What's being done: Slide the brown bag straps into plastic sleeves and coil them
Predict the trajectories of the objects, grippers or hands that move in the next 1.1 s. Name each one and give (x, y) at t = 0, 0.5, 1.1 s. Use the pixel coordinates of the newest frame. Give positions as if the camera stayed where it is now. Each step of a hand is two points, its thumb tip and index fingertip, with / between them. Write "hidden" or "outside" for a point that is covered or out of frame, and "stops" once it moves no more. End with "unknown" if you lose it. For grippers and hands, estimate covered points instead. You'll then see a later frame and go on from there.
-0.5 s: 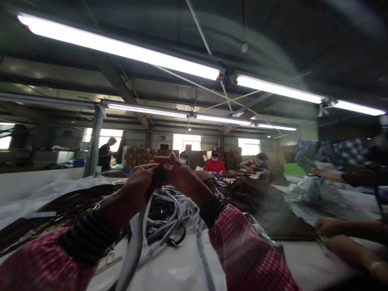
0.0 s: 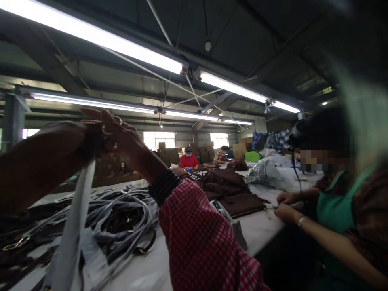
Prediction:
brown bag strap with metal clasps: (101, 191) (106, 193) (110, 217)
translucent plastic sleeve: (90, 253) (106, 247) (108, 264)

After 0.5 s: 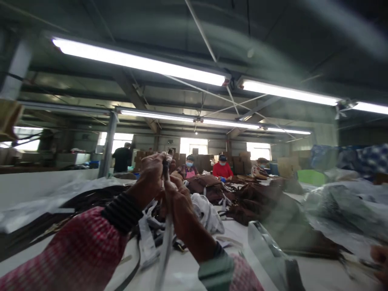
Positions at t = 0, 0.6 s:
brown bag strap with metal clasps: (167, 186) (170, 207)
translucent plastic sleeve: (167, 230) (169, 245)
left hand: (168, 150)/(169, 155) (176, 172)/(173, 169)
right hand: (167, 177)/(165, 178) (169, 185)/(162, 194)

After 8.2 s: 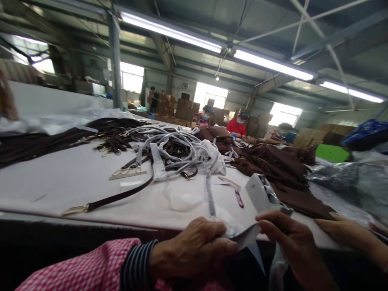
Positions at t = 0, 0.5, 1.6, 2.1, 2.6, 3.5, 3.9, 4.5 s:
brown bag strap with metal clasps: (239, 238) (233, 201) (203, 203) (181, 179) (137, 218) (158, 209) (169, 208) (171, 199)
translucent plastic sleeve: (244, 238) (233, 201) (206, 201) (182, 179) (137, 217) (158, 209) (169, 210) (171, 199)
left hand: (239, 247)/(223, 261) (236, 176)/(244, 189) (200, 182)/(203, 203) (173, 160)/(179, 175) unknown
right hand: (255, 223)/(256, 223) (225, 242)/(221, 236) (226, 192)/(227, 211) (197, 172)/(195, 188) (145, 225)/(150, 225) (167, 215)/(167, 214) (176, 224)/(168, 207) (176, 208)/(173, 207)

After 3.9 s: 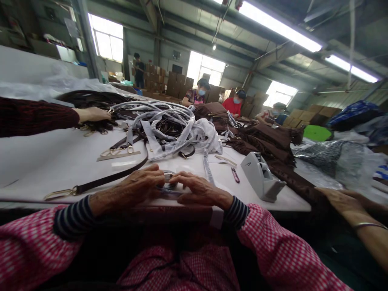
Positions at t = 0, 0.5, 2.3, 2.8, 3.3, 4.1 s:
brown bag strap with metal clasps: (169, 186) (169, 177) (169, 173) (183, 160) (195, 149) (190, 146)
translucent plastic sleeve: (169, 188) (169, 177) (169, 173) (183, 160) (195, 149) (190, 146)
small white paper strip: (226, 160) (226, 160) (226, 160) (226, 160) (220, 158) (195, 147)
left hand: (162, 187)/(165, 191) (169, 186)/(171, 181) unknown
right hand: (177, 200)/(168, 185) (175, 186)/(172, 185) (173, 182)/(175, 181) (192, 168)/(192, 164) (223, 161)/(224, 160) (196, 149)/(200, 154)

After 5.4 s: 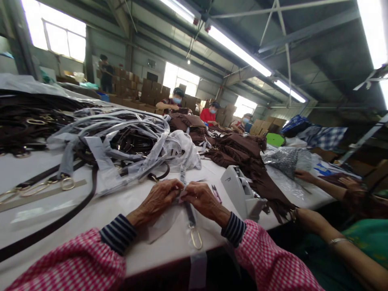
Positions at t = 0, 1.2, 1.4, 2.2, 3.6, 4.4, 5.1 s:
brown bag strap with metal clasps: (179, 196) (176, 196) (176, 193) (174, 186) (172, 175) stops
translucent plastic sleeve: (179, 196) (176, 196) (176, 193) (174, 186) (173, 175) stops
small white paper strip: (182, 192) (180, 194) (180, 193) (178, 185) (185, 172) stops
piece of clear tape: hidden hidden hidden hidden hidden (261, 196) (264, 210)
left hand: (180, 191)/(183, 192) (180, 197)/(180, 199) (181, 198)/(179, 198) (176, 189)/(174, 191) (176, 179)/(173, 177) stops
right hand: (184, 197)/(182, 201) (180, 195)/(179, 196) (181, 193)/(180, 197) (182, 188)/(179, 190) (285, 197)/(279, 196) (261, 193)/(265, 197) (264, 213)/(271, 222)

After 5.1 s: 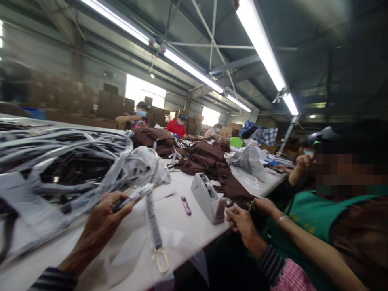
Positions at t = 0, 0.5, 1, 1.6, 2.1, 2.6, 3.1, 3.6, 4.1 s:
brown bag strap with metal clasps: (129, 200) (133, 198) (132, 200) (131, 201) (129, 210) (130, 212) (125, 220) (135, 218) (95, 121)
translucent plastic sleeve: (130, 199) (133, 198) (132, 200) (131, 201) (129, 210) (130, 212) (125, 220) (135, 218) (95, 121)
small white paper strip: (142, 191) (146, 188) (142, 189) (141, 192) (138, 191) (137, 195) (129, 200) (137, 208) hidden
piece of clear tape: (225, 208) (152, 201) (138, 197) (138, 199) hidden hidden hidden hidden hidden
left hand: (136, 201)/(133, 201) (136, 203)/(134, 204) (135, 202)/(133, 205) (135, 201)/(132, 204) (132, 196)/(129, 208) (127, 199)/(126, 210) (124, 203)/(134, 206) (139, 223)/(131, 223) (92, 127)/(86, 128)
right hand: (224, 211)/(231, 217) (155, 198)/(163, 205) (137, 199)/(147, 204) (137, 200)/(148, 204) (133, 199)/(143, 198) (133, 202)/(147, 207) (133, 204)/(128, 204) (152, 208)/(146, 212) (156, 197)/(155, 188)

